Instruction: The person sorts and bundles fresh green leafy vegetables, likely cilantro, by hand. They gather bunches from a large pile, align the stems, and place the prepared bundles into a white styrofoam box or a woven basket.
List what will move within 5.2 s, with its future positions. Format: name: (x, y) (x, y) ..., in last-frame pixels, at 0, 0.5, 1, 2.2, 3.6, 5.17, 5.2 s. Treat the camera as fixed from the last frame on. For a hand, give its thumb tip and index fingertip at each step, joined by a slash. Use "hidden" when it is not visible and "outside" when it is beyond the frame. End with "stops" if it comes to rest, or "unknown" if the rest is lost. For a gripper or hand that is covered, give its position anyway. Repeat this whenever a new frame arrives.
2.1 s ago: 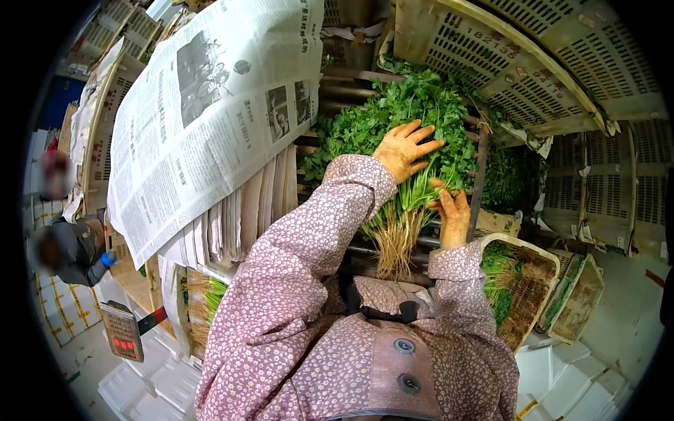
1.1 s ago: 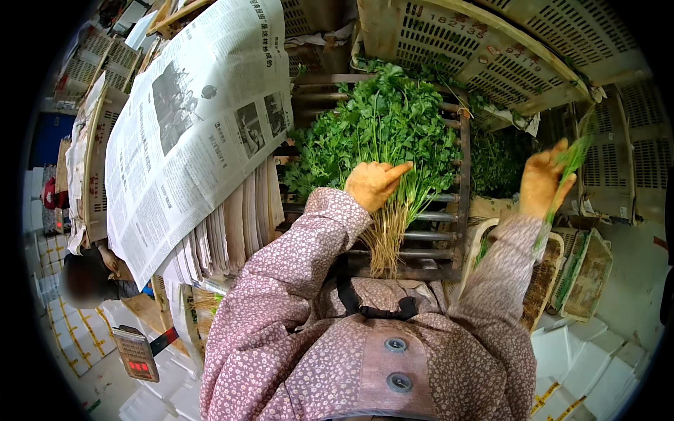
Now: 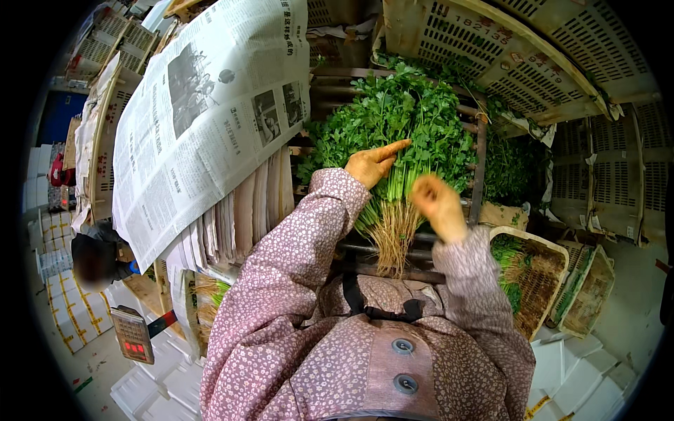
left hand: (392, 161)/(404, 143) (399, 161)/(409, 142) (399, 158)/(410, 138) (419, 127)/(436, 116) (410, 138)/(429, 126) (405, 177)/(427, 165) (404, 177)/(423, 167)
right hand: (406, 200)/(413, 195) (428, 210)/(432, 205) (412, 182)/(419, 172) (430, 161)/(442, 156) (405, 208)/(405, 196) (444, 173)/(460, 155) (447, 175)/(462, 159)

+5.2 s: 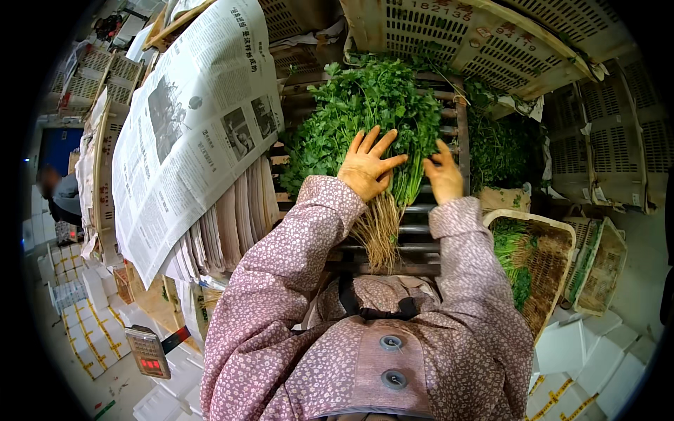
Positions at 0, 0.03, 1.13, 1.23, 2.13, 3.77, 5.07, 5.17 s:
large bunch of cilantro with roots: (374, 147) (374, 147) (374, 147) (377, 147) (379, 151) (375, 147) (326, 170) (326, 170)
loose cilantro sprig: hidden hidden hidden hidden (422, 178) (514, 146) hidden hidden
left hand: (386, 171)/(405, 156) (384, 172)/(402, 159) (380, 186)/(401, 166) (400, 201)/(416, 192) (405, 192)/(417, 190) (424, 207)/(415, 203) (344, 215)/(315, 203) (340, 218)/(315, 205)
right hand: (426, 162)/(441, 142) (429, 164)/(443, 145) (433, 191)/(431, 191) (431, 188)/(428, 189) (409, 215)/(413, 211) (554, 136)/(543, 124) (367, 185)/(371, 182) (390, 237)/(394, 236)

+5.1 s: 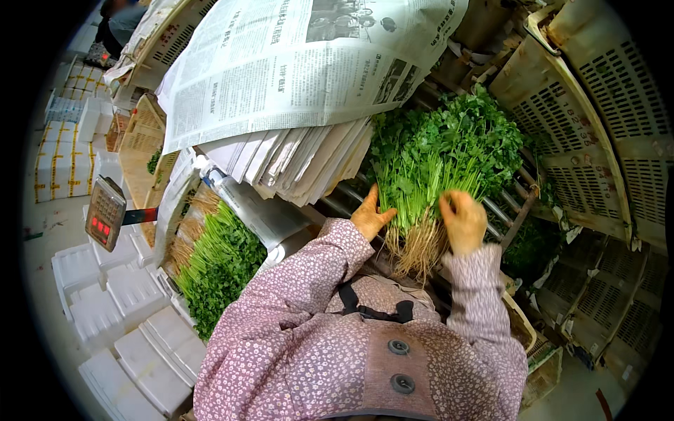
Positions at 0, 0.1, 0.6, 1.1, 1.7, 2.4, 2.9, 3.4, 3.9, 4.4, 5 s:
left hand: (398, 211)/(375, 183) (393, 211)/(375, 184) (419, 167)/(436, 163) (416, 167)/(442, 162) (419, 166)/(441, 160) (414, 176)/(433, 172) (402, 168)/(417, 167) (402, 173)/(417, 168) (372, 205)/(375, 179) (372, 220)/(364, 183) (370, 212)/(355, 187)
right hand: (441, 204)/(446, 204) (430, 257)/(433, 258) (423, 221)/(429, 214) (421, 209)/(427, 205) (396, 203)/(400, 191) (402, 215)/(404, 211) (413, 243)/(416, 236) (384, 233)/(393, 224) (409, 206)/(408, 207) (395, 216)/(399, 207) (377, 210)/(380, 212)

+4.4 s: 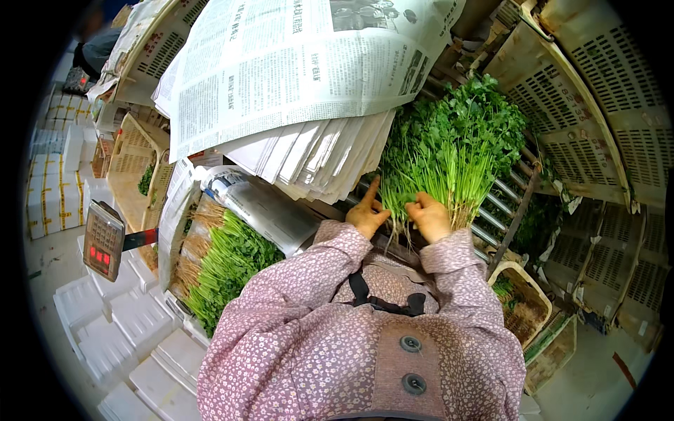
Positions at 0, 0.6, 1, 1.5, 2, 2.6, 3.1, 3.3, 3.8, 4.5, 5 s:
loose cilantro sprig: hidden hidden hidden (393, 185) (424, 191) (586, 144) (547, 190) stops
small handful of cilantro: hidden hidden hidden hidden hidden hidden (437, 167) (446, 154) (449, 168) stops
left hand: (388, 213)/(374, 177) (386, 204)/(365, 181) (382, 211)/(365, 175) (387, 220)/(370, 180) (390, 205)/(383, 170) (391, 201)/(387, 166) (431, 221)/(434, 212) (433, 227)/(436, 220) (434, 223)/(433, 224) (446, 208)/(430, 219) (436, 190)/(440, 201)
right hand: (410, 205)/(412, 197) (393, 202)/(394, 203) (415, 187)/(411, 196) (381, 206)/(391, 196) (410, 197)/(410, 202) (573, 168)/(565, 161) (439, 181)/(445, 162) (456, 162)/(461, 151) (449, 182)/(451, 171) (450, 177)/(449, 172) (450, 176)/(445, 177)

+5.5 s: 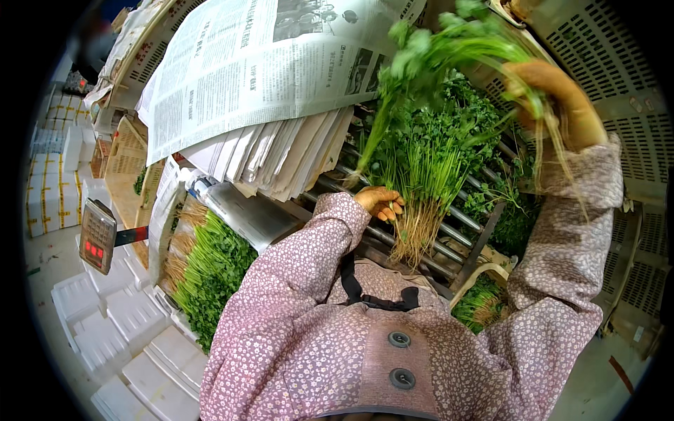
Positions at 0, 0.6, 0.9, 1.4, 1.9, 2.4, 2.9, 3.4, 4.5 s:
small handful of cilantro: (495, 58) (547, 126) (613, 129) hidden hidden hidden hidden hidden hidden
left hand: (393, 191)/(399, 201) (440, 169)/(419, 124) (427, 154)/(434, 125) (370, 181)/(360, 153) (382, 145)/(391, 127) (401, 130)/(411, 119) (403, 132)/(413, 123) (393, 146)/(403, 131) (418, 216)/(415, 218)
right hand: (525, 62)/(502, 67) (563, 155)/(549, 151) (642, 187)/(627, 164) (443, 189)/(450, 159) (430, 183)/(440, 151) (407, 216)/(412, 213) (423, 210)/(426, 205) (443, 220)/(454, 222) (417, 227)/(424, 227)

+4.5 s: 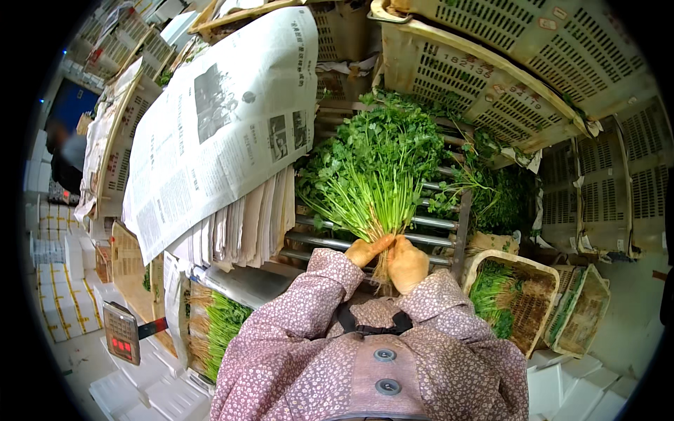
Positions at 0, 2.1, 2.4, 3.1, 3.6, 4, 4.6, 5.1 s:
large bunch of cilantro with roots: (379, 181) (471, 176) (437, 221) (378, 231) (387, 233) stops
left hand: (390, 238)/(392, 240) (322, 243)/(323, 217) (326, 127)/(335, 105) (373, 236)/(340, 200) (382, 249)/(361, 209) (384, 255)/(371, 216) (375, 246)/(357, 208) (372, 179)/(353, 157)
right hand: (392, 248)/(399, 246) (545, 144)/(541, 140) (497, 155)/(491, 153) (384, 188)/(389, 161) (406, 179)/(401, 175) (401, 168)/(399, 157) (375, 167)/(378, 165) (394, 151)/(395, 145)

